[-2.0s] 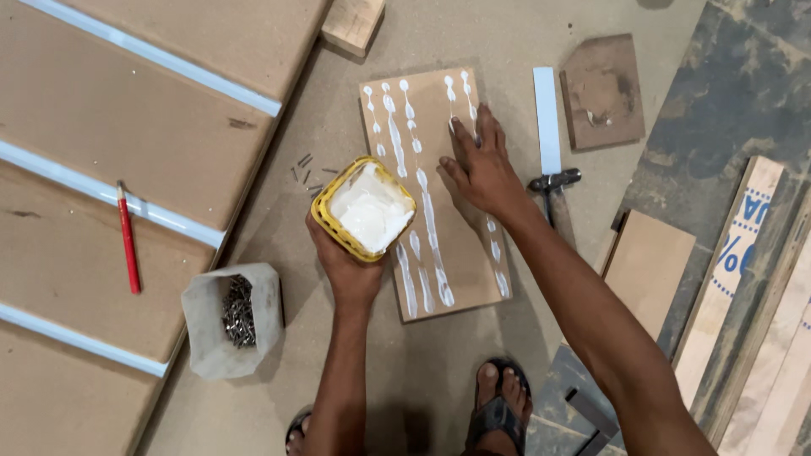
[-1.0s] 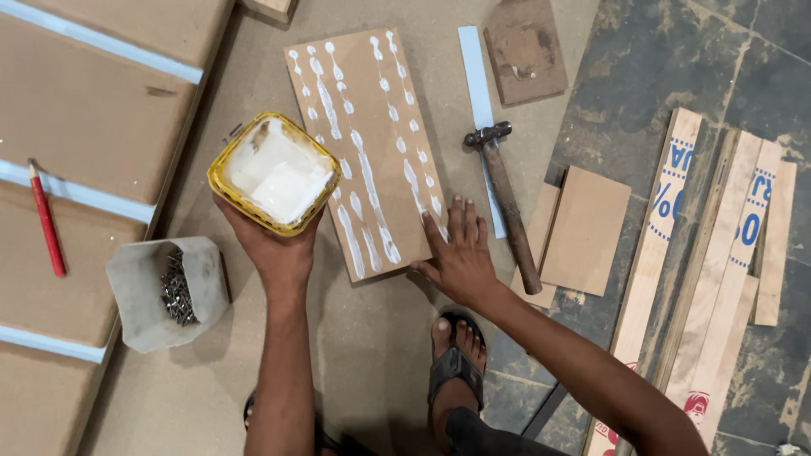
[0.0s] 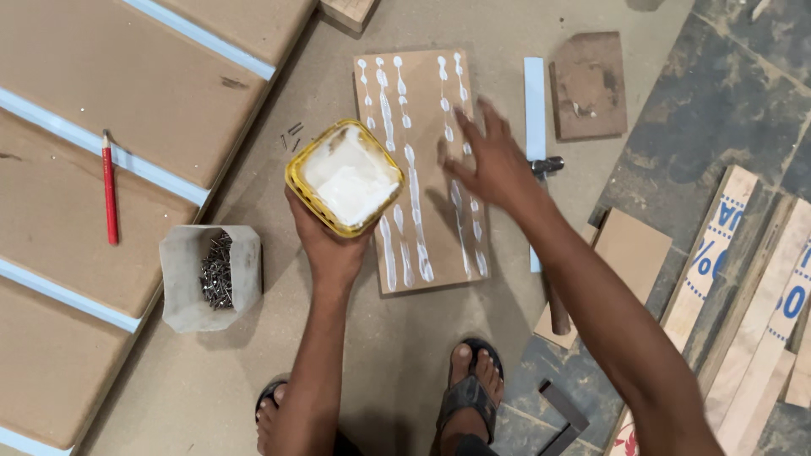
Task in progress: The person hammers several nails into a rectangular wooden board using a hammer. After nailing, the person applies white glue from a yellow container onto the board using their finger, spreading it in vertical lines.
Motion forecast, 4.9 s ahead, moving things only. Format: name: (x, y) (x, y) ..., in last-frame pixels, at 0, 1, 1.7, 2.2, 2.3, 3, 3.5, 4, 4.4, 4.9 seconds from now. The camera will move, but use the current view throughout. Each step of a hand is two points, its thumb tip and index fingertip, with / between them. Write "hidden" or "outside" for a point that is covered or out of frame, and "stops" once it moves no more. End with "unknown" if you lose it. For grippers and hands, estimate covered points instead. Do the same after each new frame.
yellow glue container: (345, 179) (350, 177) (349, 184) (398, 212) (394, 205) (366, 177) (336, 173) (348, 180) (330, 186) (325, 204)
left hand: (385, 206)/(311, 164) (388, 204)/(317, 166) (394, 218)/(315, 184) (407, 232)/(374, 189) (407, 232)/(367, 188) (381, 201)/(325, 157) (372, 189)/(305, 162) (377, 204)/(312, 162) (361, 207)/(294, 173) (367, 231)/(286, 194)
right hand: (445, 165)/(458, 107) (449, 147)/(451, 112) (471, 309)/(466, 264) (437, 291)/(420, 218) (429, 281)/(414, 210) (438, 288)/(409, 253) (430, 102)/(425, 61) (428, 129)/(421, 86) (416, 203)/(418, 160) (420, 306)/(432, 250)

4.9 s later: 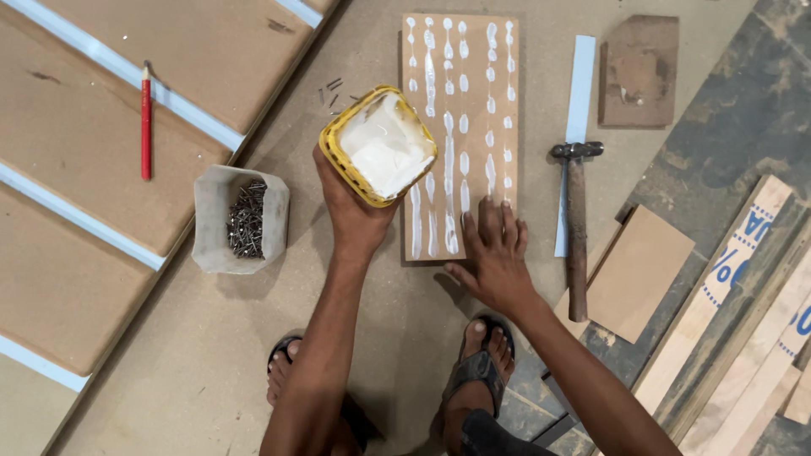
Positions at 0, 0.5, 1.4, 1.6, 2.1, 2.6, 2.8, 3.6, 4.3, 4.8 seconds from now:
yellow glue container: (378, 146) (396, 150) (424, 150) (409, 144) (391, 142) (387, 138) (390, 138) (426, 163) (379, 132) (373, 132)
left hand: (415, 180)/(341, 129) (419, 176)/(348, 120) (442, 179)/(386, 126) (423, 167)/(364, 123) (418, 164)/(353, 121) (418, 171)/(346, 123) (417, 171)/(346, 115) (432, 190)/(401, 133) (410, 162)/(336, 118) (409, 161)/(332, 117)
right hand: (446, 266)/(466, 214) (460, 296)/(472, 247) (448, 268)/(439, 199) (495, 200)/(485, 158) (459, 63)/(485, 14) (467, 154)/(490, 107) (461, 196)/(483, 147) (443, 258)/(446, 165) (488, 169)/(487, 131) (485, 222)/(483, 184)

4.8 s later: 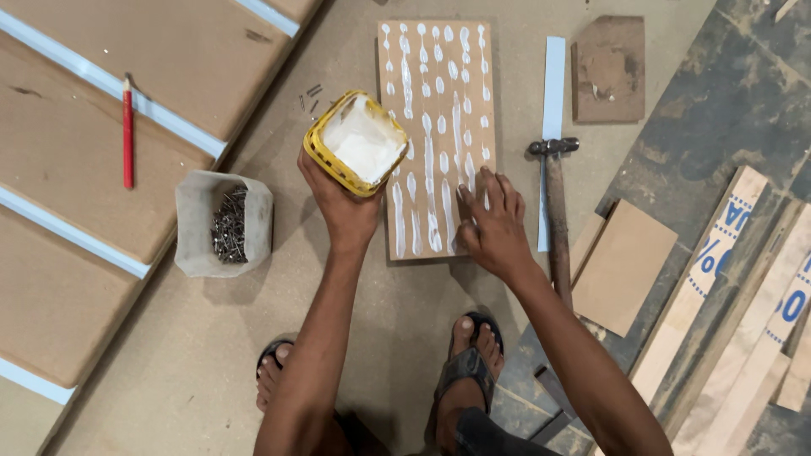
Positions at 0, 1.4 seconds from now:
yellow glue container: (356, 143) (364, 158)
left hand: (391, 169)/(318, 131) (401, 177)/(342, 154)
right hand: (468, 227)/(464, 191) (444, 254)/(496, 202)

